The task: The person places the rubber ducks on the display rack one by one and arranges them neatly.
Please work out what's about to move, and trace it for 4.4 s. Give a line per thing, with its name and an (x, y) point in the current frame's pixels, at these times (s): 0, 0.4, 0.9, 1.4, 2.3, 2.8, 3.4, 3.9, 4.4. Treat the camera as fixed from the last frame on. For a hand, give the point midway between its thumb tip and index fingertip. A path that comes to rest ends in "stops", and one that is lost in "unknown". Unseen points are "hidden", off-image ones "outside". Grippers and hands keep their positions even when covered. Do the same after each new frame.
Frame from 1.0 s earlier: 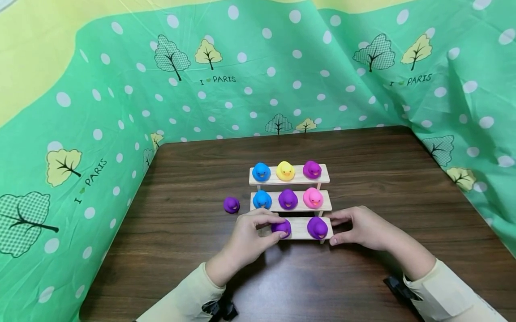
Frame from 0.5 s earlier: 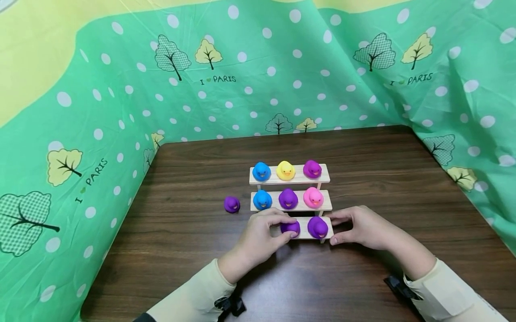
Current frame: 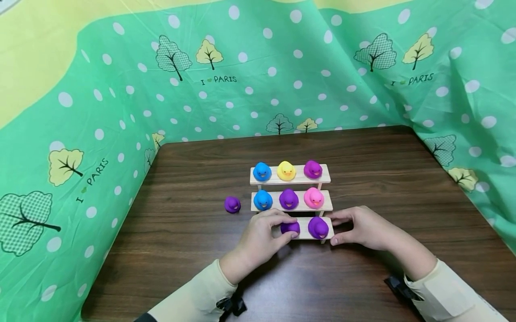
left hand: (305, 229) (301, 228) (276, 227) (243, 206) (242, 205) (241, 205) (242, 208) (243, 210) (245, 213)

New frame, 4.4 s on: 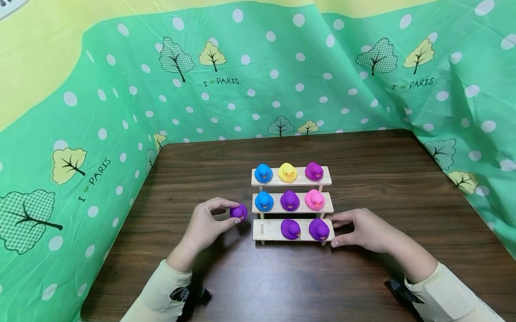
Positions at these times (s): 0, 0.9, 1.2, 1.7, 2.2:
purple rubber duck: (239, 213) (255, 224) (261, 229) (265, 229) (266, 229)
left hand: (247, 214) (264, 227) (270, 231) (275, 231) (275, 231)

